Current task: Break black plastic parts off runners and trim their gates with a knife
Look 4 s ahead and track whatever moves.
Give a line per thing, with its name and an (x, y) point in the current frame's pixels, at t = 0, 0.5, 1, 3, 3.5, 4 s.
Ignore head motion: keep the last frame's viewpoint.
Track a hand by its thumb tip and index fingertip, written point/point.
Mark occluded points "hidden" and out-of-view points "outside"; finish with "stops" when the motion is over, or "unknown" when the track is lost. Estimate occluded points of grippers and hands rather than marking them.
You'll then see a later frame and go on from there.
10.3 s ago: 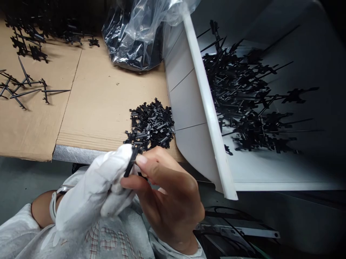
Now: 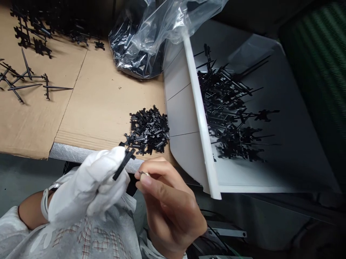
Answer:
small black plastic part: (124, 163) (130, 171) hidden hidden hidden hidden
small trimming knife: (145, 175) (150, 175) (154, 150) (151, 178) (148, 178) (145, 171)
left hand: (128, 151)/(95, 188) (129, 161)/(99, 191) (139, 156)/(133, 170) unknown
right hand: (143, 182)/(139, 173) (147, 181)/(140, 168) (145, 153)/(152, 147) (145, 173)/(140, 162) (138, 174)/(137, 161) (141, 169)/(135, 160)

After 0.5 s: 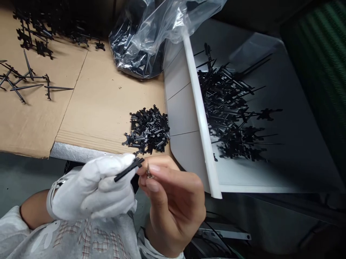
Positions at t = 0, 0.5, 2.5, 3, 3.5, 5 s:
small trimming knife: (149, 173) (154, 149) (151, 178) (148, 177) (145, 171) hidden
left hand: (128, 159)/(99, 189) (139, 155)/(133, 169) unknown
right hand: (146, 179)/(139, 166) (145, 152)/(151, 146) (145, 173)/(140, 162) (138, 174)/(137, 160) (141, 168)/(135, 159) unknown

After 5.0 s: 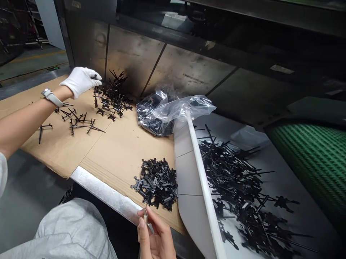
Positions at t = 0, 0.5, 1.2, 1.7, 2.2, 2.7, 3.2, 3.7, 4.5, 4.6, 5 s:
small trimming knife: hidden (143, 215) (149, 210) (173, 209) (172, 206) (169, 203) (171, 207) (180, 206) (163, 204) (164, 205) (143, 208)
black plastic runner with attached parts: (101, 88) (93, 73) (123, 136) (135, 171) (133, 167) (130, 169) (129, 170) (128, 170) (134, 174) (134, 173) (139, 169)
left hand: (110, 79)/(98, 80) (101, 66)/(84, 71) (120, 126)/(116, 129) (138, 169)/(123, 161) (134, 163)/(124, 159) (131, 167)/(113, 159) (133, 170)/(109, 161) (139, 159)/(126, 155) (135, 172)/(125, 165) (135, 172)/(127, 164) (138, 162)/(132, 163)

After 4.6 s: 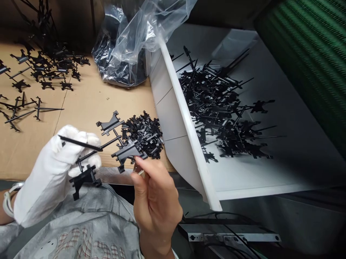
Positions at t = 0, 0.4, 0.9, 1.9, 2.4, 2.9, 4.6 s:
small trimming knife: (139, 171) (117, 184) (127, 174) (113, 183) (129, 172) (147, 169) (147, 172)
black plastic runner with attached parts: (99, 149) (102, 142) (103, 142) (107, 132) (110, 134) (114, 133) hidden
left hand: (98, 148)/(87, 142) (96, 135)/(91, 138) (104, 133)/(90, 136) (106, 114)/(92, 130) (109, 123)/(98, 131) (116, 144)/(106, 146) unknown
right hand: (132, 176)/(132, 155) (116, 183)/(103, 165) (122, 179)/(112, 158) (109, 185)/(97, 167) (123, 179)/(118, 157) (132, 148)/(132, 152) (138, 173)/(133, 147)

